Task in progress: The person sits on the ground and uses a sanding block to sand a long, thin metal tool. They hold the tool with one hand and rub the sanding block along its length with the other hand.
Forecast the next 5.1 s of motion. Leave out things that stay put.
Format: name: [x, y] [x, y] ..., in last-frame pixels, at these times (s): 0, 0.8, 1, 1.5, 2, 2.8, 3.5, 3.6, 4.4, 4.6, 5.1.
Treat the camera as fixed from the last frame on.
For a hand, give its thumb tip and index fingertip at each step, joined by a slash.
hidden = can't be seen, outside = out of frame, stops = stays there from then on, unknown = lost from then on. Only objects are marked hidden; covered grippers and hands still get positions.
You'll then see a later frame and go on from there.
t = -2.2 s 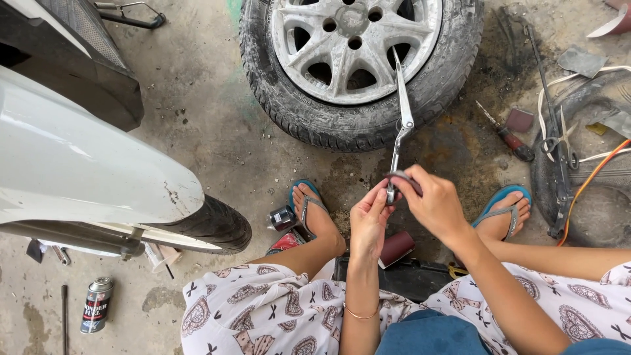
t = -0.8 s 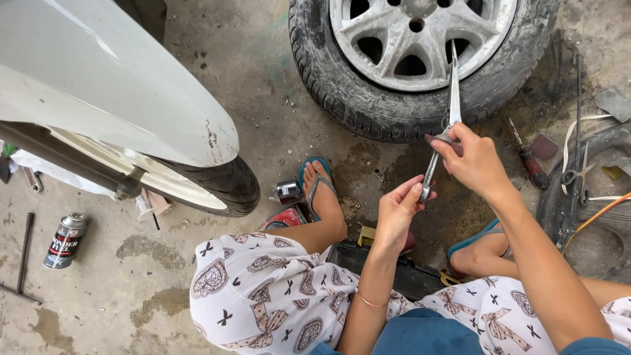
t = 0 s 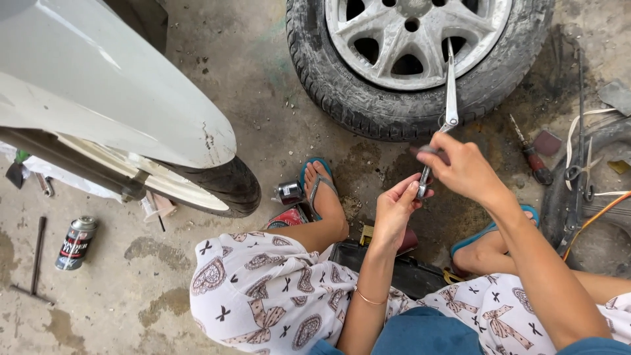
long silver metal shears: [450, 122] [448, 122] [450, 121] [453, 112] [454, 118] [453, 120] [451, 116] [452, 118] [454, 110] [451, 118] [453, 116]
maroon sandpaper piece: [431, 153] [466, 158] [448, 157] [446, 125] [435, 141] [429, 153] [430, 148] [428, 153] [446, 133] [431, 152] [429, 163]
left hand: [417, 185]/[420, 175] [428, 184]/[426, 165] [428, 181]/[422, 161] [421, 183]/[419, 167] [421, 183]/[422, 166] [417, 184]/[417, 169] [415, 184]/[415, 170] [416, 183]/[416, 170] [417, 183]/[415, 171] [414, 185]/[413, 170] [415, 186]/[400, 168]
right hand: [420, 158]/[432, 157] [486, 137]/[469, 144] [442, 160]/[442, 154] [444, 132]/[450, 134] [446, 156]/[428, 144] [443, 167]/[425, 154] [440, 164]/[419, 154] [443, 159]/[422, 149] [449, 146]/[433, 133] [439, 165]/[420, 159] [435, 173]/[416, 169]

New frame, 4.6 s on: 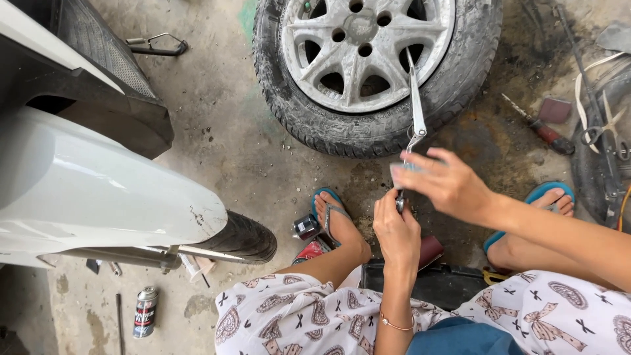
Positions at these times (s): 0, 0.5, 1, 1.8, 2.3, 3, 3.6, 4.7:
maroon sandpaper piece: [404, 172] [407, 181] [408, 186] [417, 167] [416, 168] [416, 179] [418, 169] [411, 177]
left hand: [403, 203]/[397, 189] [405, 203]/[383, 191] stops
right hand: [416, 181]/[397, 180] [416, 189]/[396, 190] [412, 197]/[396, 200] [419, 173]/[405, 171] [417, 176]/[405, 173] [421, 183]/[409, 177] [422, 176]/[410, 169] [416, 182]/[405, 177]

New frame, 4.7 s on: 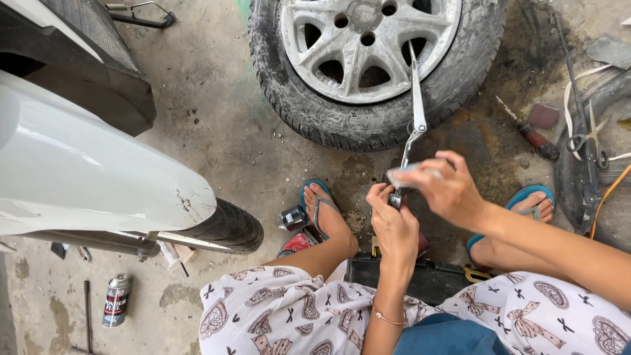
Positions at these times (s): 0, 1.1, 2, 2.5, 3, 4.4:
maroon sandpaper piece: [409, 175] [404, 162] [406, 168] [415, 166] [407, 172] [406, 170]
right hand: [414, 180]/[403, 174] [413, 170]/[412, 161] [418, 175]/[416, 169] [418, 175]/[417, 171] [415, 178]/[413, 175] [409, 178]/[403, 175]

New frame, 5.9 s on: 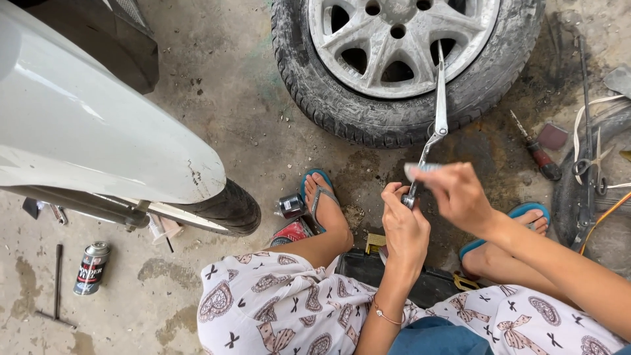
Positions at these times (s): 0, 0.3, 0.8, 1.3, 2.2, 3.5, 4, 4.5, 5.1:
maroon sandpaper piece: [420, 170] [420, 173] [419, 175] [418, 173] [418, 181] [422, 162] [425, 178] [430, 183] [424, 178]
left hand: [414, 201]/[399, 186] [414, 199]/[399, 185] [414, 201]/[400, 186] [414, 200]/[400, 185] [416, 201]/[402, 188] [421, 202]/[409, 202] stops
right hand: [426, 182]/[425, 178] [429, 183]/[425, 183] [427, 185]/[428, 180] [427, 184]/[424, 180] [423, 192]/[423, 187] [437, 168]/[434, 159] [432, 184]/[424, 176] [436, 194]/[424, 189] [436, 186]/[429, 181]

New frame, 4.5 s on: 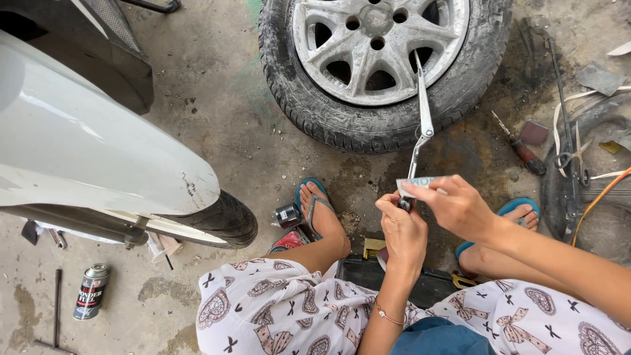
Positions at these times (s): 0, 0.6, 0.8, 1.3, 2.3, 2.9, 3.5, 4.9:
long silver metal shears: [426, 131] [427, 133] [426, 132] [425, 132] [449, 131] [451, 126] [461, 133] [464, 132]
maroon sandpaper piece: [416, 183] [411, 180] [406, 177] [415, 146] [464, 189] [446, 198] [438, 198] [451, 163]
left hand: [409, 202]/[397, 202] [410, 202]/[398, 201] [411, 203]/[398, 202] [411, 203]/[400, 203] [443, 199]/[422, 184] [449, 187]/[446, 196] [458, 201]/[455, 214] [455, 179]/[475, 168]
right hand: [423, 194]/[411, 190] [424, 186]/[416, 182] [415, 186]/[406, 181] [427, 152]/[425, 143] [480, 181]/[482, 163] [470, 172]/[446, 174] [426, 172]/[423, 166] [469, 191]/[460, 176]

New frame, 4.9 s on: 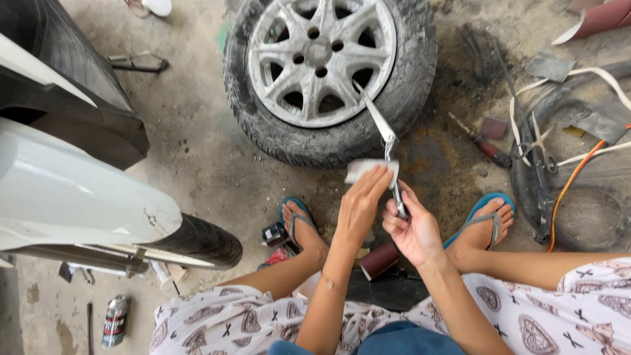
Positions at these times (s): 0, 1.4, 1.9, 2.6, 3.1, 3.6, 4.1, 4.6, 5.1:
long silver metal shears: [390, 140] [399, 135] [397, 134] [360, 133] [360, 151] [353, 154] [356, 151] [351, 152] [349, 153]
maroon sandpaper piece: [371, 171] [385, 157] [353, 157] [363, 206] [361, 214] [364, 214] [343, 199] [339, 197] [345, 185]
left hand: [377, 184]/[392, 172] [387, 171]/[405, 160] [350, 158]/[345, 147] [353, 190]/[362, 199] [356, 199]/[358, 209] [353, 200]/[356, 210] [347, 215]/[344, 205] [344, 219]/[328, 203] [341, 218]/[327, 203]
right hand: [403, 192]/[395, 180] [419, 185]/[412, 187] [415, 187]/[396, 175] [366, 193]/[367, 182] [364, 212]/[363, 217] [379, 203]/[370, 203] [341, 206]/[328, 201] [350, 203]/[342, 197] [357, 193]/[352, 185]

